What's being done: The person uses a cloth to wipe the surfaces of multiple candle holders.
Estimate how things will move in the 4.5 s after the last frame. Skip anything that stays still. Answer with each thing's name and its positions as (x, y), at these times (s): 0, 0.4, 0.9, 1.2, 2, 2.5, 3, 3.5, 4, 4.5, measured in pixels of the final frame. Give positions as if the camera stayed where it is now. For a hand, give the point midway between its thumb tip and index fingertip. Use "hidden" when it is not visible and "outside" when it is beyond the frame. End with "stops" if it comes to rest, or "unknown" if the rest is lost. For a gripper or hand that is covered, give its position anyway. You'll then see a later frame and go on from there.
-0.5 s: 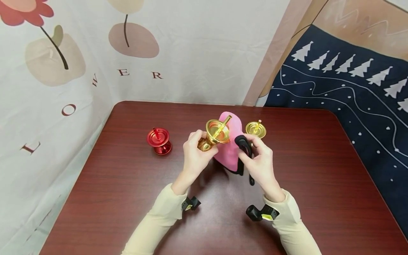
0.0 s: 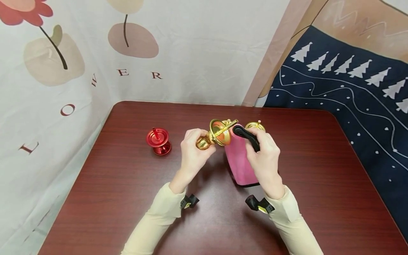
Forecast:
gold candle holder: (214, 137) (213, 136) (214, 137) (215, 139) (215, 138) (215, 138) (220, 147) (219, 147) (219, 147) (218, 143)
pink cloth with black trim: (241, 156) (239, 159) (236, 158) (243, 154) (242, 161) (234, 164) (248, 156) (242, 154) (242, 154) (243, 171)
left hand: (205, 141) (205, 140) (204, 141) (206, 143) (206, 142) (207, 143) (213, 154) (214, 154) (214, 152) (211, 147)
right hand: (242, 133) (230, 138) (229, 139) (237, 135) (234, 142) (229, 144) (249, 138) (247, 147) (246, 143) (240, 145)

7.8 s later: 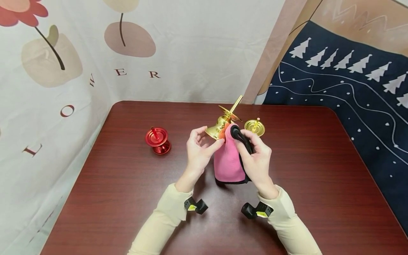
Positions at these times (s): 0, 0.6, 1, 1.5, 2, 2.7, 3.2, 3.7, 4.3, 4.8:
gold candle holder: (223, 123) (223, 123) (226, 124) (225, 125) (224, 124) (228, 126) (226, 136) (225, 128) stops
left hand: (210, 135) (209, 137) (210, 136) (210, 135) (211, 135) (213, 141) (216, 144) (213, 143) (208, 139) (208, 140)

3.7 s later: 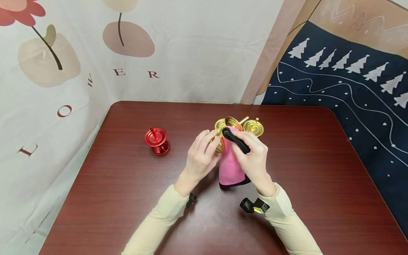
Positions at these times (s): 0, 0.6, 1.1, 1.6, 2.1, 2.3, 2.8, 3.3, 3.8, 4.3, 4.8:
gold candle holder: (224, 128) (222, 127) (222, 128) (222, 130) (220, 132) (218, 132) (216, 136) (216, 136) (203, 127) (196, 126) (195, 127)
pink cloth with black trim: (232, 159) (229, 161) (226, 162) (226, 163) (227, 164) (226, 164) (226, 164) (227, 163) (237, 156) (243, 155) (244, 156)
left hand: (212, 143) (207, 139) (207, 140) (207, 143) (211, 144) (211, 145) (211, 146) (209, 142) (198, 133) (192, 132) (190, 131)
right hand: (227, 136) (229, 138) (228, 138) (228, 136) (227, 137) (226, 137) (223, 139) (227, 137) (240, 134) (248, 134) (250, 134)

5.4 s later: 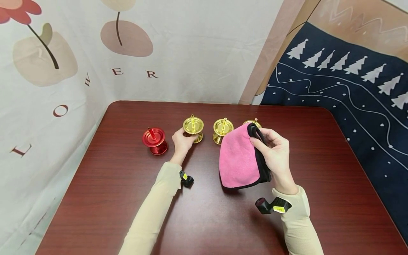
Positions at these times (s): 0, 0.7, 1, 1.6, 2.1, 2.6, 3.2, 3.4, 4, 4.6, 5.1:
red candle holder: (155, 141) (155, 141) (155, 141) (155, 141) (155, 141) (155, 141) (155, 141) (155, 141) (157, 141) (163, 138) (179, 140)
pink cloth with black trim: (243, 157) (242, 157) (239, 154) (237, 155) (237, 155) (237, 155) (236, 156) (237, 157) (235, 156) (234, 155) (224, 153)
left hand: (189, 133) (187, 134) (185, 139) (176, 148) (159, 151) (147, 147) (149, 146) (150, 146) (151, 145) (157, 142) (172, 144)
right hand: (248, 135) (248, 135) (248, 134) (247, 135) (246, 135) (246, 135) (246, 136) (246, 136) (246, 135) (246, 136) (239, 136)

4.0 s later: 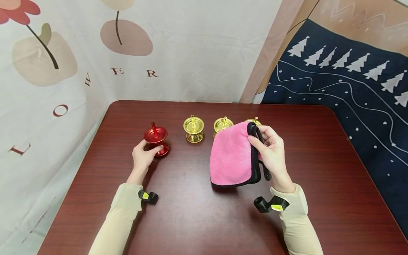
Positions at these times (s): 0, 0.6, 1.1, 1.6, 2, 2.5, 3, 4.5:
red candle holder: (157, 140) (163, 138) (179, 139) (193, 141) (201, 139) (207, 139) (214, 140) (211, 140)
pink cloth with black trim: (235, 155) (234, 154) (224, 152) (220, 145) (226, 145) (225, 143) stops
left hand: (152, 144) (157, 142) (172, 143) (186, 144) (194, 143) (200, 140) stops
right hand: (246, 135) (246, 135) (239, 135) (232, 136) (232, 141) (227, 135) (226, 138) (224, 144)

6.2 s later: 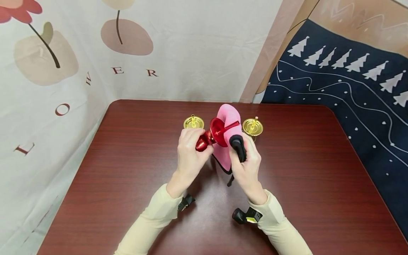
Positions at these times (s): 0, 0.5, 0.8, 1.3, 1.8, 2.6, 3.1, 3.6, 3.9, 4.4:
red candle holder: (212, 136) (211, 136) (211, 138) (212, 138) (212, 140) (214, 140) (215, 139) (212, 138) (217, 148) (219, 150)
pink cloth with black trim: (229, 139) (228, 138) (233, 137) (230, 140) (239, 149) (236, 162) (229, 168) (231, 160) (234, 154) (235, 151)
left hand: (203, 137) (201, 138) (200, 140) (203, 142) (205, 144) (204, 142) (204, 141) (203, 140) (209, 150) (212, 153)
right hand: (225, 140) (228, 141) (237, 135) (233, 137) (239, 134) (229, 141) (229, 145) (225, 142) (235, 143) (242, 147)

